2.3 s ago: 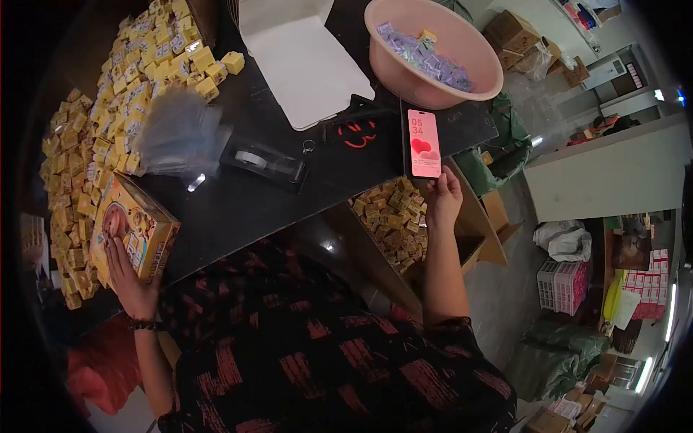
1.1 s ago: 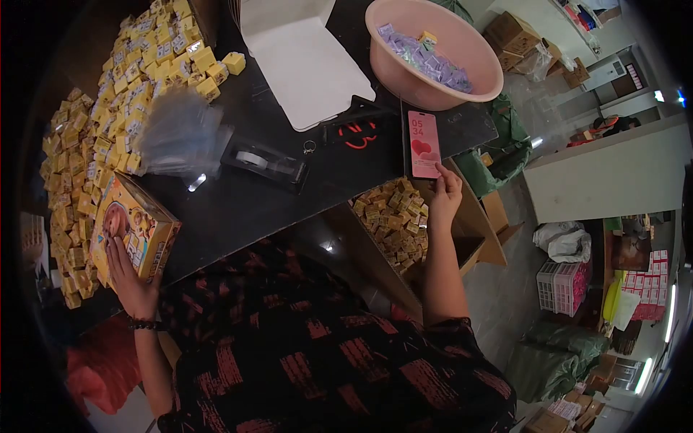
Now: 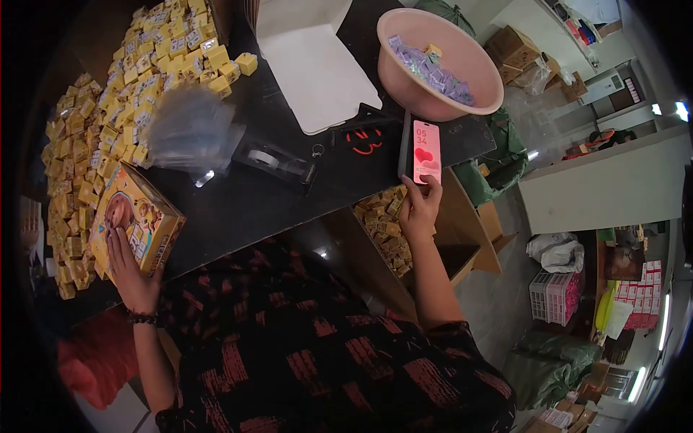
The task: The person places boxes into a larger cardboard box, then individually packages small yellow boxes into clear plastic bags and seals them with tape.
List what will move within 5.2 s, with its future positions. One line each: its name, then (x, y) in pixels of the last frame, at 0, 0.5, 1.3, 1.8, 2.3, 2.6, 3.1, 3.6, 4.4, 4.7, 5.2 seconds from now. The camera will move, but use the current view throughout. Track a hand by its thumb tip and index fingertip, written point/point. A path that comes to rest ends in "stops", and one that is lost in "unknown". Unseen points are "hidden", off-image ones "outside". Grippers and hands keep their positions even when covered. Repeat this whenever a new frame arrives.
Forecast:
large yellow printed display box: hidden (131, 226) (128, 228) (127, 315) (167, 381) (171, 373) (173, 383) (174, 358) (197, 333) (174, 344) (174, 344)
right hand: (411, 193)/(408, 175) (430, 177)/(438, 170) (149, 216)/(155, 204) (84, 263)/(85, 256) (130, 305)/(120, 299) (131, 306)/(120, 300) (131, 305)/(119, 300) (132, 304)/(119, 298) (132, 305)/(120, 298) (132, 306)/(121, 298) (140, 309)/(125, 297)

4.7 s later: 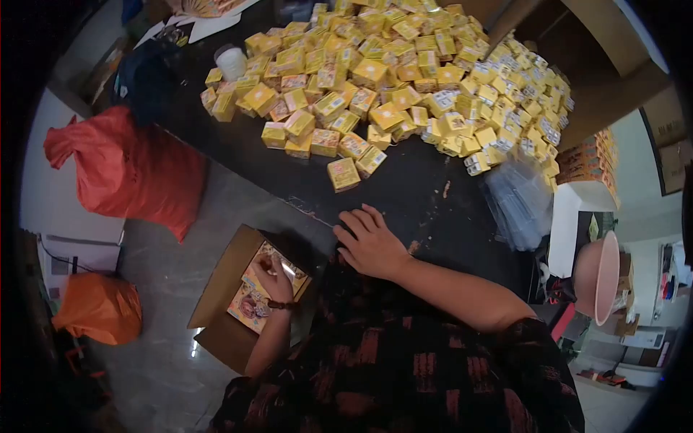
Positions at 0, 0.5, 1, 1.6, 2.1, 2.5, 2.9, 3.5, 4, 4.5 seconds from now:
clear plastic packaging sleeve: hidden hidden hidden hidden (533, 202) (467, 283) (449, 294) (367, 274) (403, 246) (417, 248)
small yellow box: (370, 161) (370, 161) (370, 161) (370, 161) (370, 161) (370, 161) (370, 161) (386, 165) (426, 243) (434, 238)
left hand: (277, 257)/(272, 256) (528, 326)/(522, 321) (507, 293)/(505, 292) (438, 277)/(434, 275) (469, 272)/(465, 247) (454, 284)/(443, 265) (441, 316)/(433, 313) (347, 298)/(356, 280) (374, 272)/(371, 244) (408, 278)/(399, 248)
right hand: (346, 249)/(341, 228) (363, 267)/(358, 239) (385, 251)/(385, 239) (532, 172)/(546, 167) (528, 214)/(529, 211) (488, 279)/(489, 272) (452, 312)/(433, 295) (376, 178)/(388, 149) (432, 263)/(426, 222) (446, 249)/(438, 216)

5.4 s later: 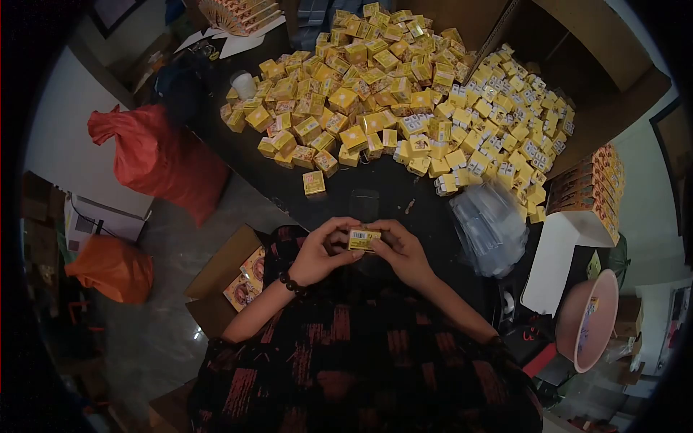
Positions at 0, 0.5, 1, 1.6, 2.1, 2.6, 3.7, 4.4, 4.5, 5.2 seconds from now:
clear plastic packaging sleeve: (364, 225) (368, 238) (372, 241) (332, 285) (354, 245) (363, 228) (357, 269) (363, 272) (365, 272) (385, 276)
small yellow box: (364, 239) (370, 241) (373, 244) (315, 287) (349, 254) hidden (358, 286) (359, 287) (361, 287) (380, 286)
small yellow and white box: hidden hidden hidden hidden hidden (365, 226) (357, 269) (365, 262) (367, 263) (389, 269)
left hand: (359, 256)/(360, 225) (368, 252)/(355, 215) (370, 254)/(376, 226) (318, 285)/(340, 250) (356, 264)/(359, 221) (350, 244)/(348, 202) (348, 246)/(375, 246) (366, 277)/(380, 246) (369, 277)/(382, 250) (385, 267)/(403, 262)
right hand: (374, 244)/(372, 224) (378, 234)/(376, 224) (386, 237)/(378, 229) (461, 169)/(453, 147) (462, 169)/(450, 149) (375, 223)/(381, 210) (365, 260)/(360, 247) (376, 256)/(368, 251) (379, 261)/(369, 253) (493, 322)/(515, 305)

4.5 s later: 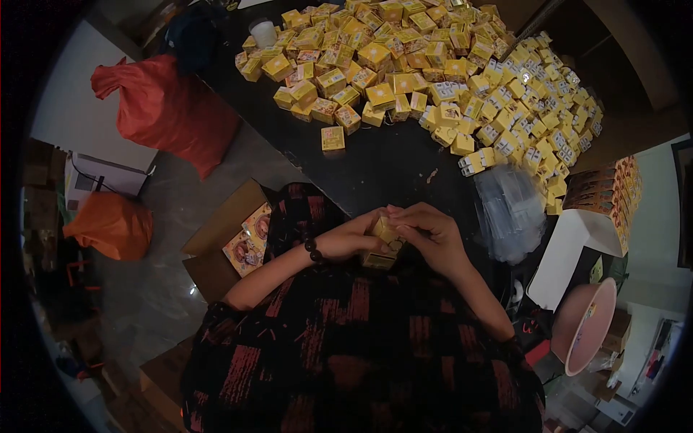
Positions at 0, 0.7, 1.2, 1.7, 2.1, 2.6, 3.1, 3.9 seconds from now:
black tape dispenser: (516, 293) (512, 297) (407, 153) (402, 144) stops
clear plastic packaging sleeve: (383, 241) (393, 247) (376, 224) (387, 192) (385, 194) (386, 203) (391, 198) (390, 198)
small yellow box: (378, 258) (386, 257) (369, 238) hidden hidden hidden (386, 210) (394, 212)
small yellow and white box: (387, 232) (397, 240) (379, 217) (388, 191) (386, 191) (389, 200) (393, 189) (387, 186)
left hand: (387, 247)/(403, 219) (406, 239)/(422, 235) (379, 227)/(395, 207) (387, 205)/(402, 174) (389, 203)/(402, 176) (401, 216)/(405, 178) (400, 190)/(406, 172) (369, 175)/(404, 183)
right hand: (400, 231)/(391, 221) (499, 309)/(523, 295) (402, 170)/(426, 157) (416, 169)/(413, 170) (419, 191)/(417, 192) (407, 210)/(404, 218) (419, 164)/(417, 166) (394, 229)/(401, 230)

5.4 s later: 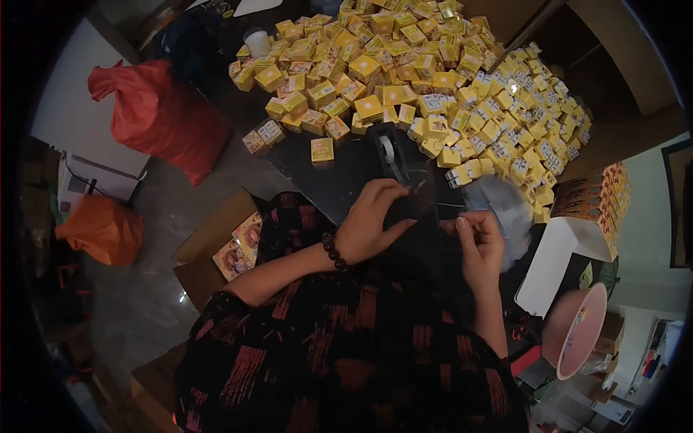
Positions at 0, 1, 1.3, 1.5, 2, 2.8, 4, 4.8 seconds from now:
clear plastic packaging sleeve: (446, 212) (360, 240) (324, 231) (339, 263) (304, 177) (365, 180) (358, 221) (326, 247)
small yellow box: (322, 150) (322, 150) (322, 150) (315, 153) (329, 205) (368, 186) (362, 226) (314, 256)
left hand: (410, 227)/(411, 193) (355, 250)/(349, 245) (326, 251)/(324, 252) (321, 274)/(335, 262) (324, 229)/(308, 175) (346, 221)/(353, 200) (356, 235)/(345, 201) (305, 277)/(326, 251)
right hand: (460, 220)/(459, 221) (370, 256)/(359, 231) (341, 238)/(330, 216) (315, 168)/(311, 138) (334, 231)/(333, 187) (383, 201)/(396, 173) (370, 215)/(368, 208) (428, 158)/(436, 136)

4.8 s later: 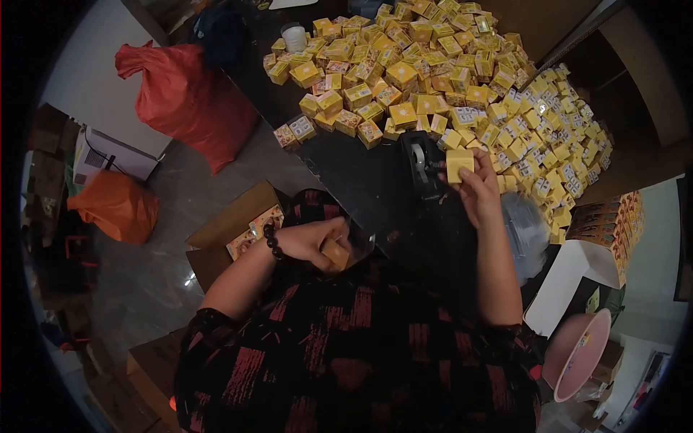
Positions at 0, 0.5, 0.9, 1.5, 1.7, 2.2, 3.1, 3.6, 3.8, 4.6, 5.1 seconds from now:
clear plastic packaging sleeve: (349, 248) (385, 218) (384, 220) (389, 225) (389, 227) (384, 250) (389, 251) (403, 220) (406, 216) (407, 216) (404, 209)
small yellow box: (336, 255) (372, 222) (371, 224) (375, 244) (377, 250) (382, 267) (384, 264) (395, 230) (399, 227) (402, 227) (407, 223)
small yellow and white box: (460, 166) (419, 220) (423, 216) (386, 229) (387, 231) (384, 249) (393, 244) (409, 213) (410, 209) (411, 209) (403, 198)
left hand: (326, 275)/(348, 251) (372, 237)/(388, 194) (371, 237)/(386, 196) (385, 254)/(397, 210) (388, 258)/(399, 210) (377, 231)/(401, 227) (396, 234)/(407, 217) (411, 206)/(422, 192) (412, 210)/(418, 187) (412, 202)/(422, 190) (392, 181)/(413, 190)
right hand: (459, 170)/(468, 150) (417, 237)/(428, 200) (422, 230)/(433, 201) (411, 241)/(406, 237) (410, 241)/(408, 232) (392, 255)/(395, 240) (411, 239)/(405, 232) (445, 197)/(442, 199) (436, 211)/(433, 211) (431, 188)/(431, 187) (427, 229)/(423, 232)

